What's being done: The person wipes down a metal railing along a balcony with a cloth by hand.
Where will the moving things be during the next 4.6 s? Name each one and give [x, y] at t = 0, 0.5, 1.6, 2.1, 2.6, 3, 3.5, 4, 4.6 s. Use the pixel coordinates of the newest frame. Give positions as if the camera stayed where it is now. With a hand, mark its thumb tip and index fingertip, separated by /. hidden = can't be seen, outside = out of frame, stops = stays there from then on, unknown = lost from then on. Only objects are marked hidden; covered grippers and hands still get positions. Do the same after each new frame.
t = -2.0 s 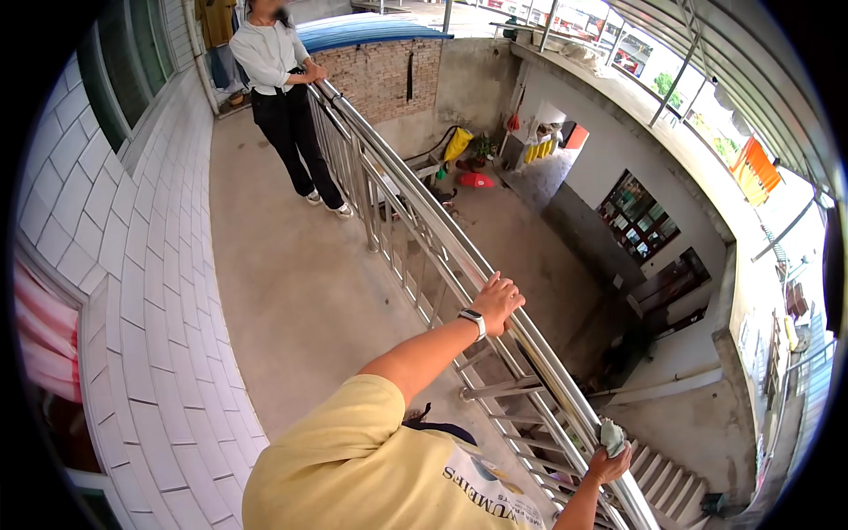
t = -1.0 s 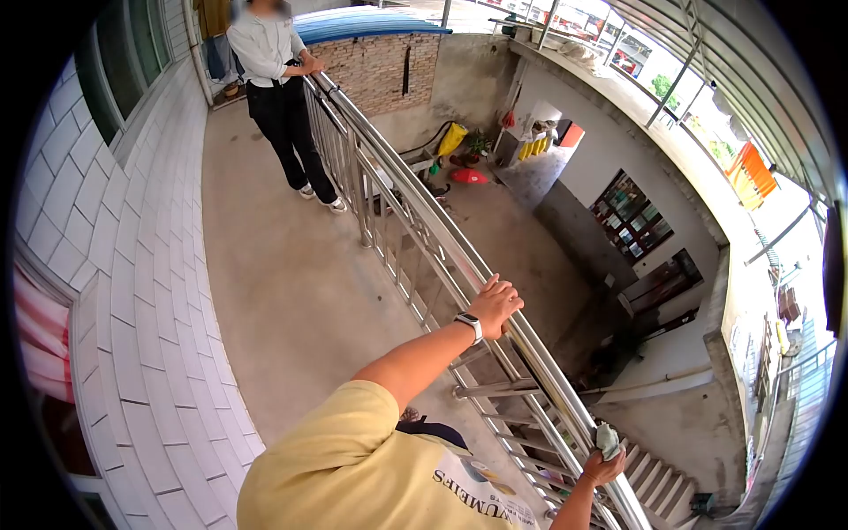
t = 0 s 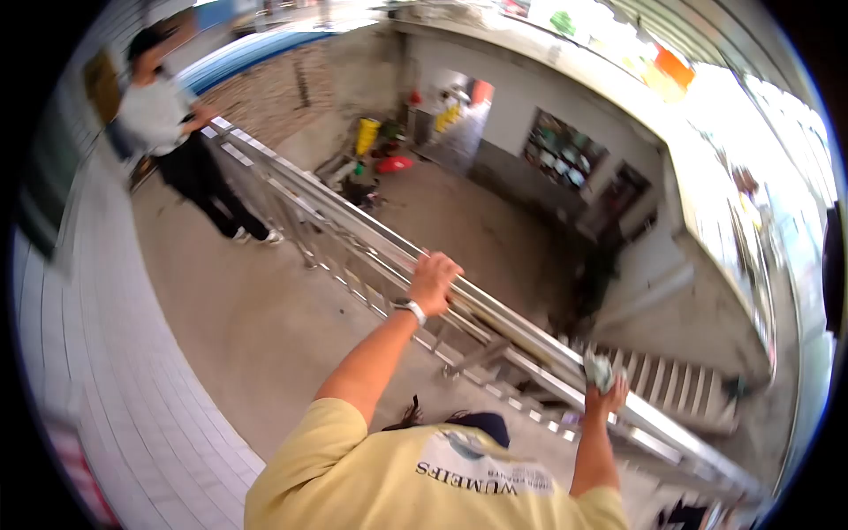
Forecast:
pale green cleaning cloth: [599, 371] [593, 370] [575, 464] [562, 479] [544, 475] [537, 467] [533, 469] [579, 477] [611, 470]
left hand: [447, 292]/[460, 271] [444, 291]/[455, 260] [556, 461]/[558, 441] [556, 471]/[557, 462] [542, 463]/[542, 461] [543, 454]/[544, 449] [563, 466]/[566, 458] [568, 516]/[576, 505] [552, 496]/[559, 487]
right hand: [600, 378]/[616, 370] [596, 379]/[610, 369] [571, 477]/[566, 462] [568, 484]/[564, 472] [562, 485]/[560, 472] [561, 482]/[564, 473] [538, 482]/[539, 476] [569, 462]/[573, 455] [598, 459]/[607, 451]

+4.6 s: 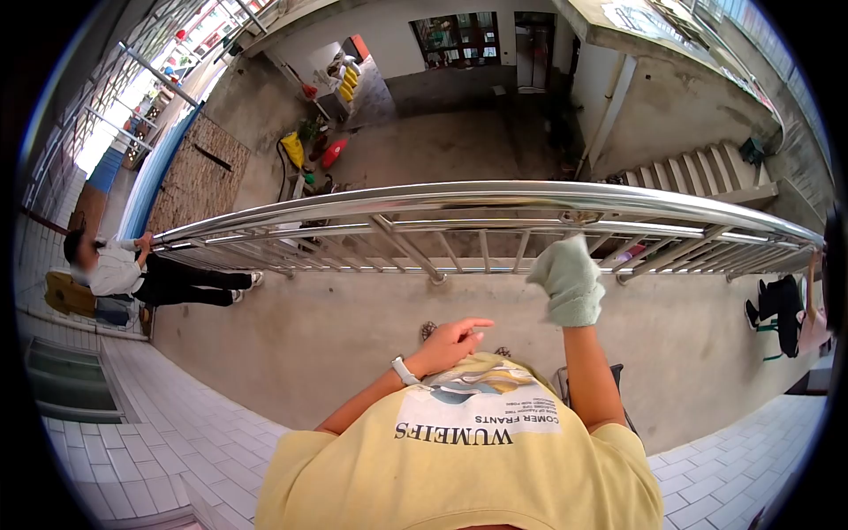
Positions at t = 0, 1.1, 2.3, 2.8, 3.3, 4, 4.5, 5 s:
pale green cleaning cloth: [568, 280] [490, 201] [567, 201] [615, 203] [619, 202] [512, 205] [437, 195] [481, 192]
left hand: [483, 338]/[494, 325] [348, 247]/[348, 234] [375, 221]/[366, 185] [371, 220]/[357, 187] [370, 225]/[357, 186] [373, 222]/[360, 185] stops
right hand: [539, 274]/[548, 260] [480, 192]/[487, 190] [557, 190]/[562, 188] [602, 188]/[608, 187] [618, 196]/[627, 196] [535, 189]/[510, 175] [429, 211]/[429, 203] [467, 204]/[464, 191]

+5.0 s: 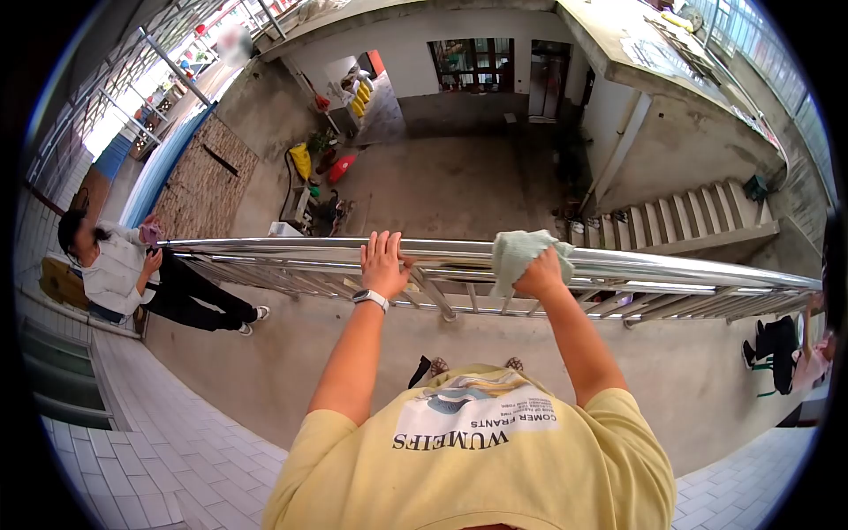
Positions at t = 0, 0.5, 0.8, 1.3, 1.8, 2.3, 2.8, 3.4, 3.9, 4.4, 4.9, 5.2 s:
pale green cleaning cloth: [526, 253] [558, 255] [554, 259] [546, 261] [547, 260] [546, 261] [549, 261] [557, 257] [560, 257] [560, 257] [559, 258] [549, 241]
right hand: [511, 264]/[510, 250] [543, 263]/[543, 247] [543, 273]/[545, 245] [538, 269]/[539, 251] [536, 269]/[536, 248] [537, 267]/[536, 246] [541, 271]/[540, 250] [544, 270]/[544, 250] [546, 264]/[546, 254] [545, 268]/[543, 252] [545, 267]/[543, 250] [534, 244]/[534, 228]

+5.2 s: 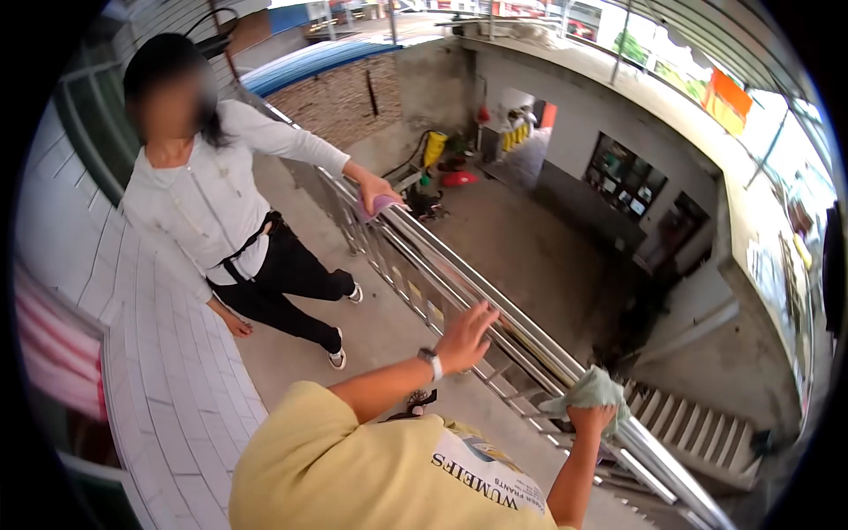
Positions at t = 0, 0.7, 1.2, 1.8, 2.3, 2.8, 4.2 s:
pale green cleaning cloth: [592, 394] [579, 374] [578, 374] [575, 375] [571, 376] [575, 373] outside
left hand: [483, 341]/[492, 312] [450, 401]/[443, 400] [445, 405]/[448, 400] [442, 409]/[446, 398] [449, 410]/[456, 398] [407, 412]/[414, 401] outside
right hand: [580, 386]/[591, 376] [565, 371]/[576, 367] [569, 372]/[576, 367] [569, 370]/[574, 364] [569, 370]/[574, 358] [567, 377]/[581, 360] outside

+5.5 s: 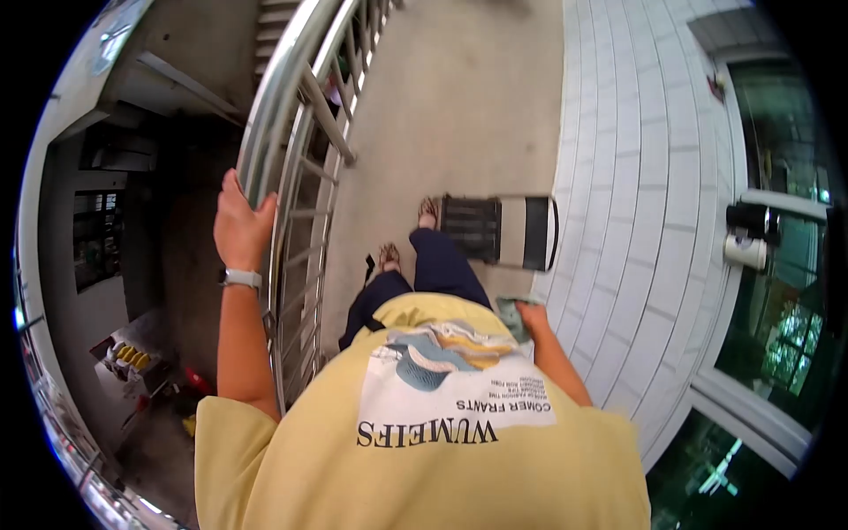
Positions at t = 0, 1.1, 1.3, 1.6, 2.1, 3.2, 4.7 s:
pale green cleaning cloth: [515, 318] [479, 130] [457, 148] [457, 155] [380, 173] hidden [272, 85]
left hand: [271, 191]/[236, 165] [262, 200]/[229, 180] [260, 203]/[227, 181] [339, 239]/[313, 229] [415, 303]/[410, 306] [450, 253]/[438, 253] [333, 273]/[309, 281]
right hand: [515, 302]/[519, 298] [471, 116]/[471, 116] [444, 137]/[443, 136] [451, 157]/[451, 153] [381, 183]/[377, 172] [390, 148]/[383, 162] [258, 77]/[252, 64]

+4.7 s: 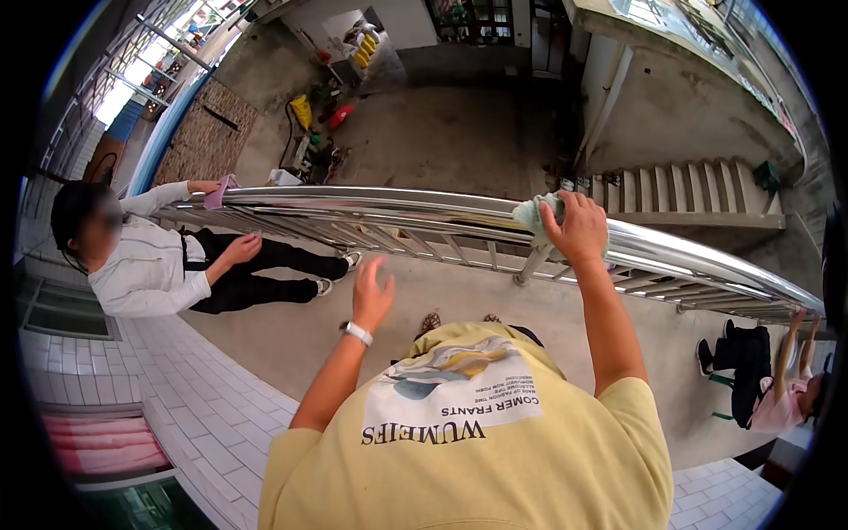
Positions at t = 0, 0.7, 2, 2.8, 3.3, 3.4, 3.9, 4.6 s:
pale green cleaning cloth: [541, 216] [616, 228] [643, 238] stops
left hand: [390, 275]/[384, 257] [438, 229]/[445, 183] [434, 215]/[444, 182] unknown
right hand: [547, 202]/[562, 192] [635, 220]/[640, 215] [669, 215]/[670, 224] stops

